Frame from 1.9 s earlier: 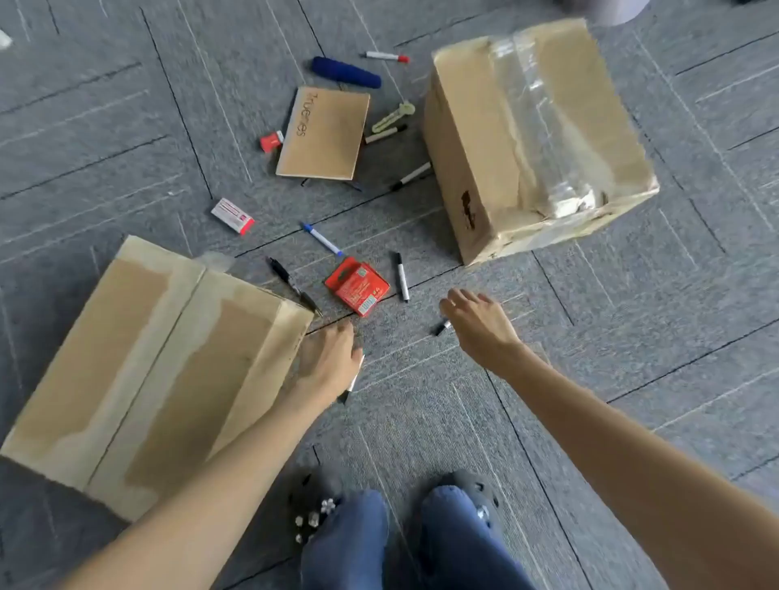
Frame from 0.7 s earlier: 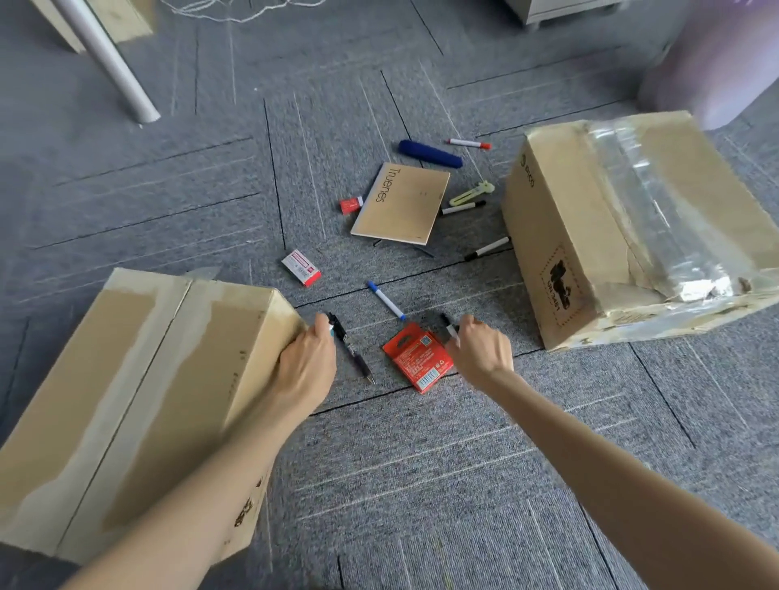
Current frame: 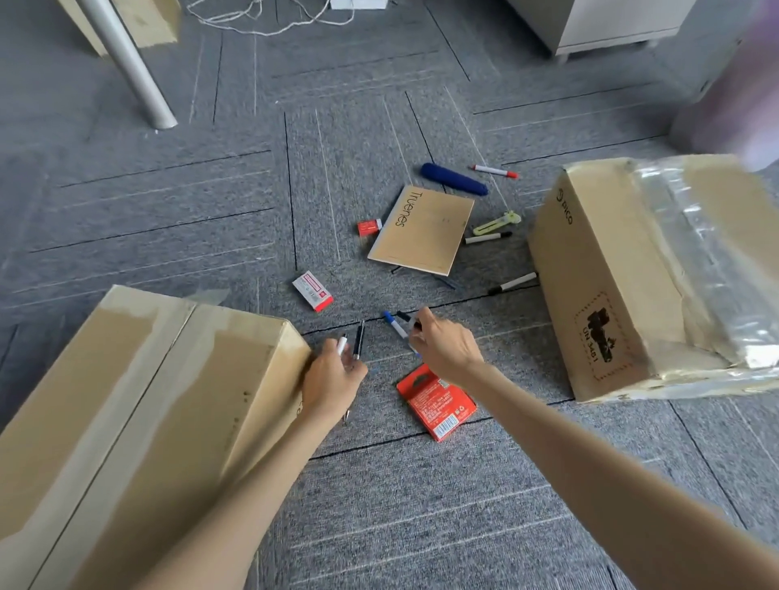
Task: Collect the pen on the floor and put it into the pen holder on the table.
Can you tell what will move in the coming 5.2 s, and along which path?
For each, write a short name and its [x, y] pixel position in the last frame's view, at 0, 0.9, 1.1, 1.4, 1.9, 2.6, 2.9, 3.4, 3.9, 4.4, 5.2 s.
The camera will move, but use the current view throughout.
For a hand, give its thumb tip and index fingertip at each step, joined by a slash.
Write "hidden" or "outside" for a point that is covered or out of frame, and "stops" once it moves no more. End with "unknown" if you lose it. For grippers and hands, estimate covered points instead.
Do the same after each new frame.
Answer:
brown Truenes notebook: [421, 230] [421, 230] [421, 230] [421, 230] [413, 213] [397, 208] stops
white marker with blue cap: [397, 326] [505, 219] [507, 222] [500, 261] [492, 266] [443, 238] [447, 244] [507, 228] [529, 226] [536, 209] [492, 150]
white marker with black cap: [512, 283] [512, 283] [512, 283] [512, 283] [492, 281] [442, 255] [445, 263] hidden hidden hidden hidden
white marker with black cap: [487, 237] [487, 237] [487, 237] [487, 237] [487, 237] [487, 237] [487, 237] [487, 237] [494, 234] [478, 210] hidden
white marker with black cap: [341, 347] [409, 230] [416, 219] [429, 244] [408, 246] [396, 222] [406, 228] [447, 231] [490, 223] [459, 205] [413, 177]
black ballpoint pen: [358, 344] [418, 220] [425, 208] [436, 237] [417, 241] [405, 214] [415, 222] [456, 221] hidden hidden hidden
clear blue pen: [446, 282] [446, 282] [446, 282] [446, 282] [446, 282] [418, 262] [436, 267] [501, 268] hidden hidden hidden
slim black pen: [396, 269] [396, 269] [396, 269] [396, 269] [396, 269] [396, 269] [396, 269] [456, 218] [502, 216] [494, 188] [427, 159]
left hand: [358, 361]/[342, 356] [415, 243]/[414, 235] [417, 225]/[412, 224] [434, 271]/[421, 242] [391, 253]/[398, 246] [408, 230]/[398, 233] [417, 242]/[408, 238] [450, 235]/[442, 234] [488, 233]/[489, 215] [481, 212]/[475, 193] [418, 176]/[413, 180]
right hand: [412, 330]/[422, 324] [507, 234]/[515, 242] [514, 233]/[523, 239] [509, 286]/[509, 272] [513, 277]/[509, 274] [432, 255]/[446, 254] [442, 269]/[453, 267] [493, 242]/[504, 249] [519, 243]/[533, 235] [518, 224]/[528, 220] [506, 169]/[504, 158]

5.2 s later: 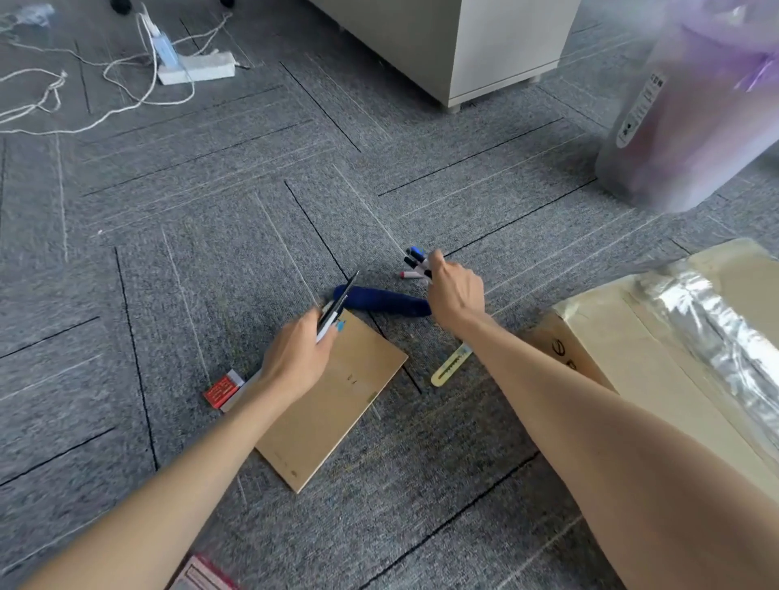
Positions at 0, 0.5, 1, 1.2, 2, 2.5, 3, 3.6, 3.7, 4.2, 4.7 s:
white marker with red cap: [416, 275] [425, 291] hidden hidden hidden hidden hidden hidden hidden hidden hidden
white marker with blue cap: [421, 258] [420, 293] hidden hidden hidden hidden hidden hidden hidden hidden hidden
white marker with black cap: [326, 326] [318, 355] hidden hidden hidden hidden hidden hidden hidden hidden hidden
slim black pen: [340, 299] [334, 325] hidden hidden hidden hidden hidden hidden hidden hidden hidden
left hand: [333, 324]/[327, 329] [329, 352]/[316, 352] unknown
right hand: [447, 279]/[438, 262] [428, 305]/[444, 290] unknown

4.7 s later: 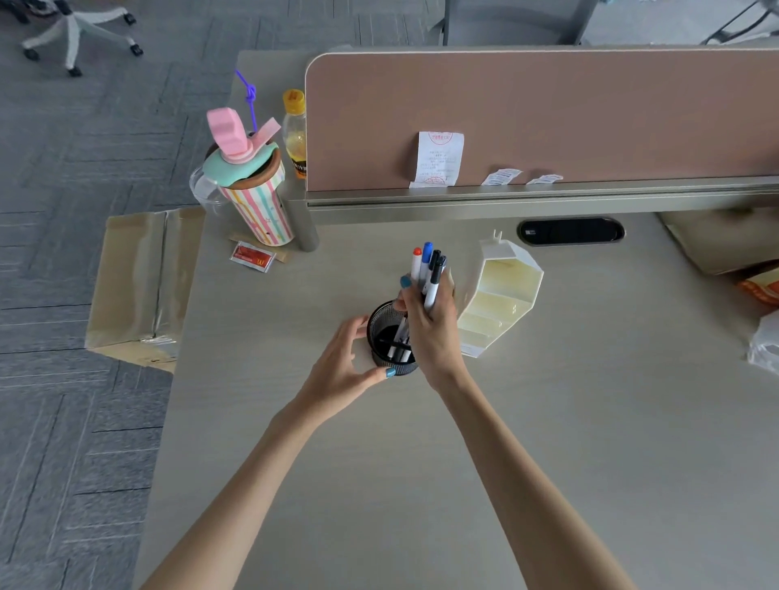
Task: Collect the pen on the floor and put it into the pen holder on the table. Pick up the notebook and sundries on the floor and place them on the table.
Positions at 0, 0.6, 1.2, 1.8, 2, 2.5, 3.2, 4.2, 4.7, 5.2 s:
white marker with red cap: [415, 266] [387, 341] [387, 341] hidden hidden hidden hidden hidden hidden hidden
white marker with blue cap: [425, 263] [415, 307] [406, 353] hidden hidden hidden hidden hidden hidden hidden
left hand: [388, 370]/[372, 321] [391, 373]/[380, 322] [381, 377]/[368, 334] [458, 583]/[485, 520] outside outside outside outside outside outside
right hand: [413, 284]/[411, 275] [397, 313]/[396, 308] [432, 369]/[413, 338] outside/[517, 558] outside outside outside outside outside outside

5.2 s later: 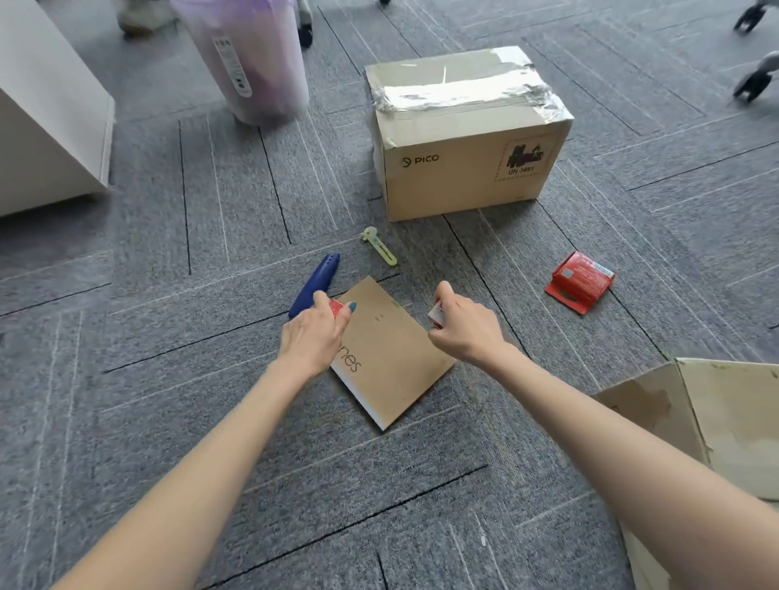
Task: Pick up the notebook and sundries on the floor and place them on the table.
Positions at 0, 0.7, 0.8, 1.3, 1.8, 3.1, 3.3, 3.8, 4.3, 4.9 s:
brown Truenes notebook: [387, 354] [387, 354] [387, 354] [387, 354] [394, 357] [499, 295] [503, 299] [479, 278] outside hidden
red hang-tab package: [581, 282] [581, 282] [581, 282] [581, 282] [581, 282] [578, 283] [570, 287] [556, 281] [704, 109] hidden
long dark blue case: [315, 283] [325, 274] [320, 276] [320, 291] [345, 305] [423, 289] [429, 301] [400, 291] outside hidden
pale yellow utility knife: [379, 246] [370, 235] [371, 235] [380, 245] [441, 260] [606, 250] [585, 254] [569, 246] outside hidden
small red and white eraser: [336, 308] [311, 268] [311, 269] [314, 286] [345, 301] [427, 252] [429, 268] [391, 259] outside hidden
small white and red staple box: [437, 314] [375, 246] [375, 242] [392, 244] [451, 268] hidden hidden hidden hidden hidden
left hand: [350, 302]/[327, 312] [329, 281]/[300, 276] [324, 283]/[306, 282] [320, 298]/[310, 287] [370, 332]/[329, 307] [448, 268]/[442, 266] [447, 279]/[440, 275] [413, 265]/[409, 260] outside unknown
right hand: [437, 323]/[443, 306] [376, 249]/[386, 227] [379, 249]/[386, 227] [399, 251]/[404, 240] [448, 275]/[454, 274] [586, 282]/[618, 257] [571, 290]/[602, 259] [565, 284]/[584, 249] [772, 50]/outside unknown

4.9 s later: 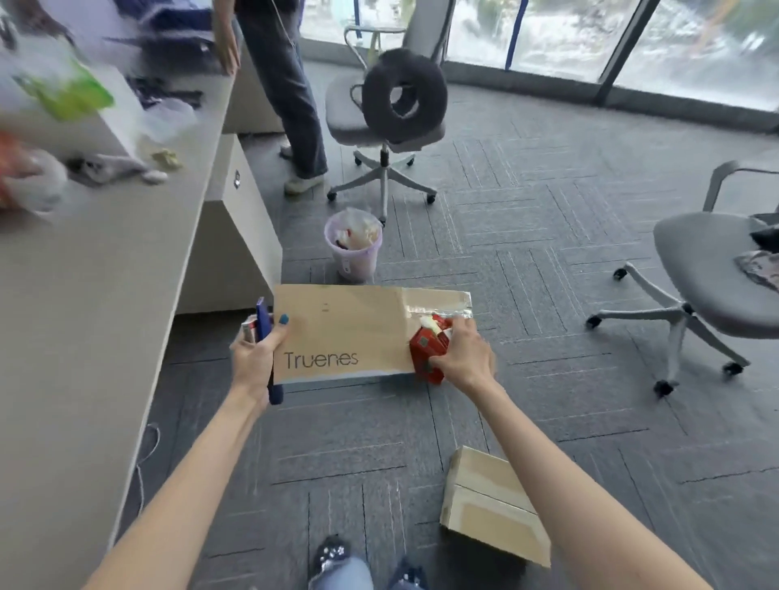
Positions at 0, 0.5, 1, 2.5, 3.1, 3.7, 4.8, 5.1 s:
brown Truenes notebook: [342, 333] [160, 313] [5, 289] outside stops
red hang-tab package: [427, 352] [282, 295] [126, 253] [29, 304] [2, 323] outside outside outside
long dark blue case: [268, 348] [77, 367] outside [12, 368] outside outside outside outside
pale yellow utility knife: [431, 325] [277, 268] [120, 238] [21, 322] [7, 328] outside outside outside
small red and white eraser: [250, 327] [38, 357] outside outside outside outside outside outside
left hand: [289, 318]/[282, 319] [87, 325]/[72, 335] outside [7, 339]/outside outside outside outside outside
right hand: [429, 359]/[448, 325] [280, 304]/[289, 265] [131, 255]/[125, 228] [12, 294]/outside [19, 312]/outside outside outside outside

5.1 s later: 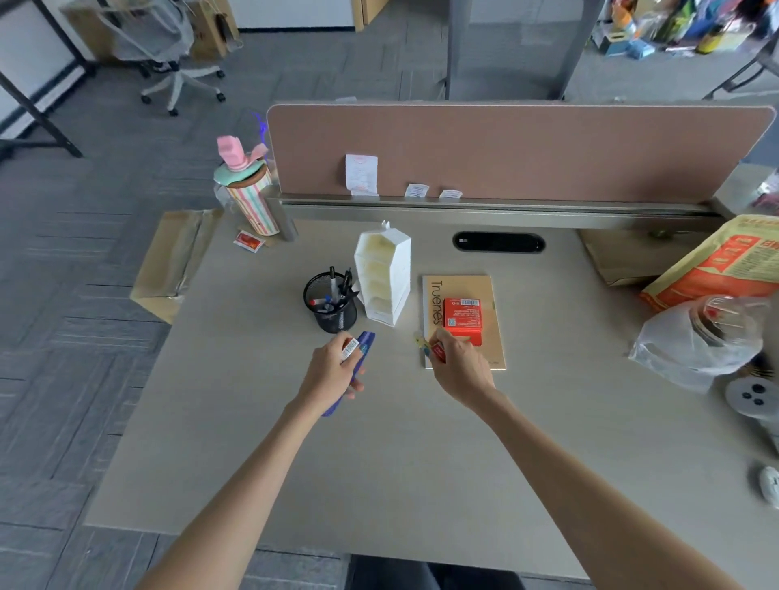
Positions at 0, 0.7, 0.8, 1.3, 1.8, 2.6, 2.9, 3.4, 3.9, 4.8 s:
long dark blue case: [351, 369] [329, 305] [332, 296] [379, 272] [393, 252] stops
pale yellow utility knife: [424, 344] [408, 259] [413, 257] [434, 273] [427, 280] [403, 272] [395, 270] stops
small red and white eraser: [349, 348] [320, 278] [322, 268] [367, 243] [354, 241] [358, 296] [379, 296] [383, 292] hidden hidden
small white and red staple box: [437, 350] [409, 275] [414, 275] [443, 286] [445, 288] [421, 289] [423, 305] [426, 329] [417, 318] [393, 301]
left hand: [356, 351]/[358, 356] [334, 288]/[340, 293] [338, 275]/[342, 283] [372, 260]/[366, 247] [363, 254]/[358, 245] [357, 306]/[358, 299] [382, 302]/[385, 306] [388, 295]/[391, 300] [361, 317]/[362, 320] [317, 324]/[307, 320]
right hand: [433, 351]/[437, 347] [380, 276]/[404, 276] [387, 274]/[409, 272] [426, 284]/[436, 282] [425, 290]/[429, 295] [388, 301]/[399, 286] [412, 277]/[422, 303] [437, 318]/[434, 310] [428, 316]/[437, 309] [400, 309]/[416, 311]

